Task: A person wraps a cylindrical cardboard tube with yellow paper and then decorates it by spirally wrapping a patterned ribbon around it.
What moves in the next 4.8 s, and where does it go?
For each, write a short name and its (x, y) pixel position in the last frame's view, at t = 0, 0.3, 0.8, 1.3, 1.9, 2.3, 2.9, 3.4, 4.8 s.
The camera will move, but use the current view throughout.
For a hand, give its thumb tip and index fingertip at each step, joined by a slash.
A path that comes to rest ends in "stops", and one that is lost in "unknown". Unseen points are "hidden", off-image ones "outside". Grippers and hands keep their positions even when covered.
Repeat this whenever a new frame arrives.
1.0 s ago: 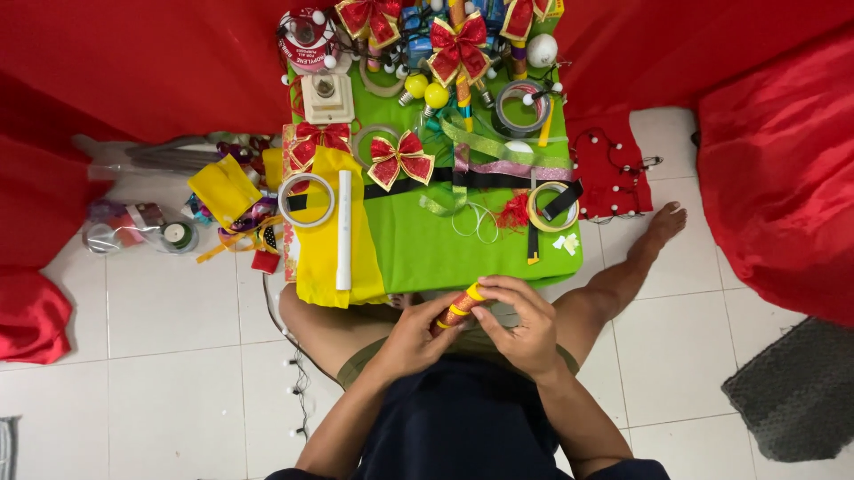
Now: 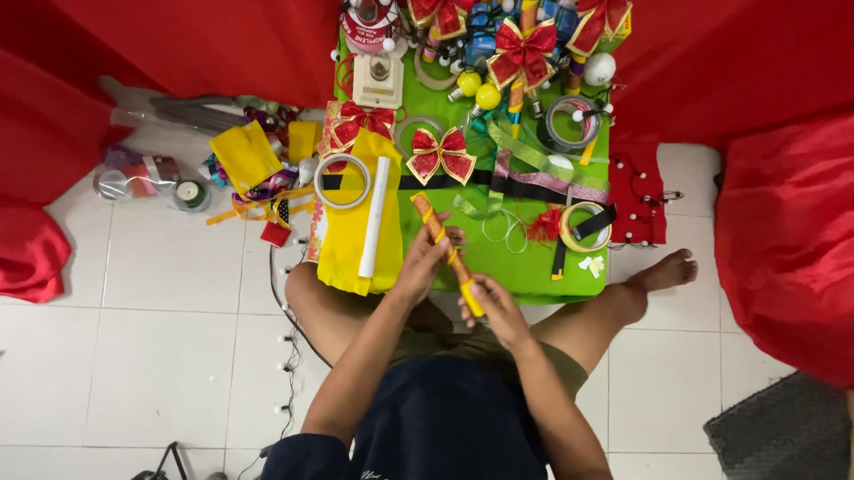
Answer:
left hand: (445, 241)/(446, 213) (449, 246)/(448, 219) (464, 261)/(450, 217) (456, 251)/(447, 222) (455, 246)/(446, 227) (450, 241)/(445, 228) (451, 241)/(446, 226) (456, 250)/(444, 218) (444, 239)/(436, 216)
right hand: (474, 286)/(465, 278) (494, 261)/(487, 253) (494, 264)/(487, 257) (488, 269)/(481, 264) (486, 272)/(482, 263) (485, 273)/(483, 262) (483, 275)/(486, 259) (480, 276)/(488, 257) (491, 270)/(488, 255)

